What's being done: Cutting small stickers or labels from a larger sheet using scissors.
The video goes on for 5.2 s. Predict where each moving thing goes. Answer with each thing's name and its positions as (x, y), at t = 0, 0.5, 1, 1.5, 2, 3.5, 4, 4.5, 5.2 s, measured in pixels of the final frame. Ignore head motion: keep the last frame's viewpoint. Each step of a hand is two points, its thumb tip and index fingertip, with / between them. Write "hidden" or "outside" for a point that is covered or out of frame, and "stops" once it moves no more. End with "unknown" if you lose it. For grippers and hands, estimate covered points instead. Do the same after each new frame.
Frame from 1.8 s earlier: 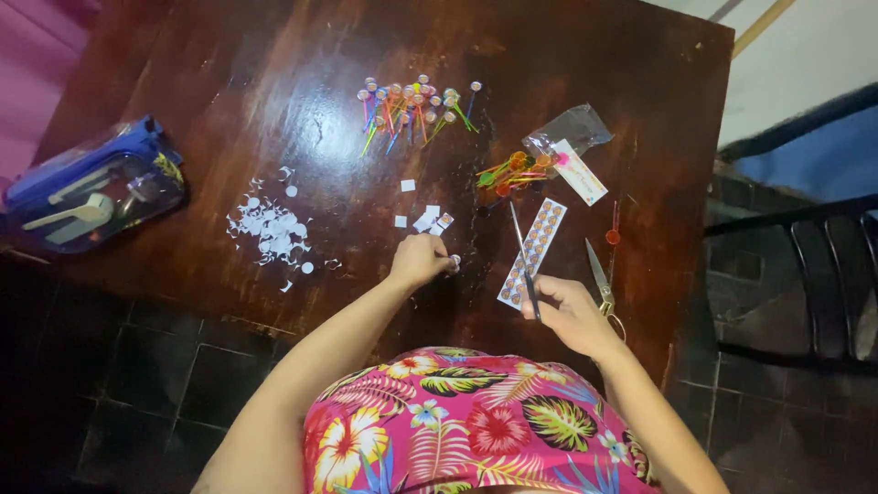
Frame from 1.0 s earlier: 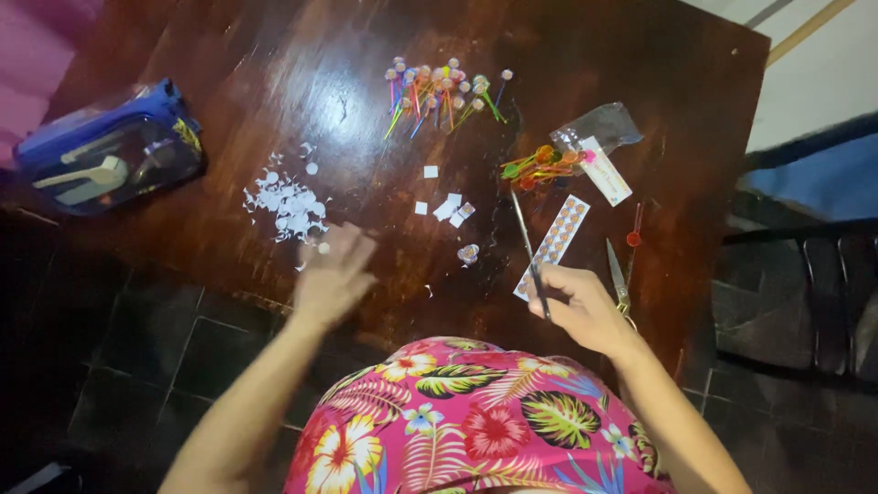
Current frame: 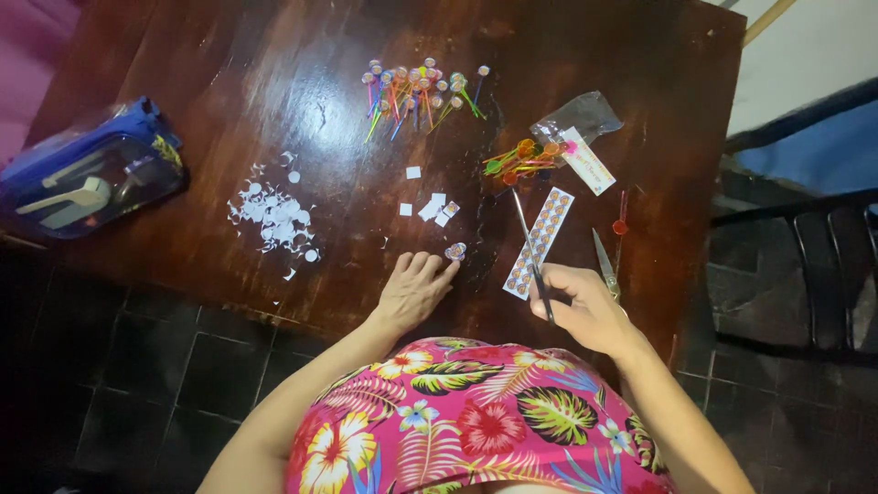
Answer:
black-handled scissors: (535, 265) (531, 267) (433, 265) (322, 251) (363, 217) hidden hidden (380, 274) (387, 273)
small square printed sticker: hidden hidden hidden hidden hidden hidden hidden (312, 236) (358, 242)
left hand: (447, 288)/(456, 260) (412, 287)/(414, 253) (300, 250)/(287, 229) (287, 243)/(272, 239) (263, 228)/(261, 223) (428, 227)/(433, 219) (356, 240)/(360, 236) (303, 246)/(315, 238) (347, 241)/(356, 251)
right hand: (533, 307)/(540, 305) (529, 310)/(538, 307) (449, 305)/(472, 283) (353, 266)/(349, 222) (399, 252)/(404, 204) unknown

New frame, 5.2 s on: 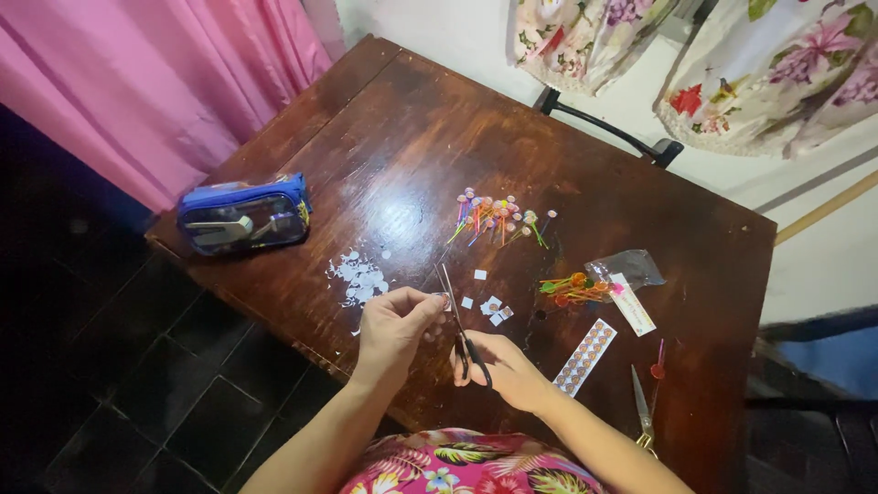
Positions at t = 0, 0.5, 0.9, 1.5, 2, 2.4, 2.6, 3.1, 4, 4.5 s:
black-handled scissors: (460, 332) (461, 333) (462, 333) (463, 333) (464, 337) (462, 342) (457, 342) (453, 331) (442, 339) (452, 333)
small square printed sticker: (444, 302) (445, 303) (444, 304) (448, 311) (444, 314) (440, 318) (434, 321) (429, 298) (407, 301) (429, 306)
left hand: (438, 298)/(440, 309) (439, 300)/(442, 308) (437, 301)/(439, 308) (441, 306)/(442, 313) (440, 308)/(440, 315) (435, 312)/(434, 320) (431, 315)/(429, 324) (431, 315)/(434, 311) (401, 309)/(407, 309) (422, 309)/(422, 314)
right hand: (468, 372)/(459, 369) (466, 374)/(461, 372) (470, 375)/(468, 374) (474, 377)/(467, 375) (477, 379)/(470, 377) (477, 383)/(473, 383) (476, 384)/(474, 385) (465, 372)/(464, 375) (448, 374)/(456, 375) (466, 374)/(460, 371)

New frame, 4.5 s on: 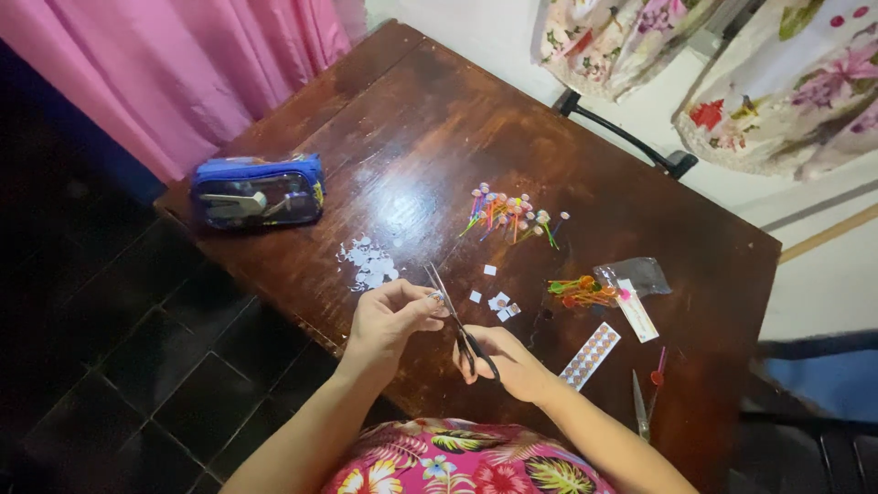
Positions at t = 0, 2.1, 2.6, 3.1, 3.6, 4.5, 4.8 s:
left hand: (432, 300)/(431, 306) (438, 291)/(439, 292) (442, 301)/(444, 304) stops

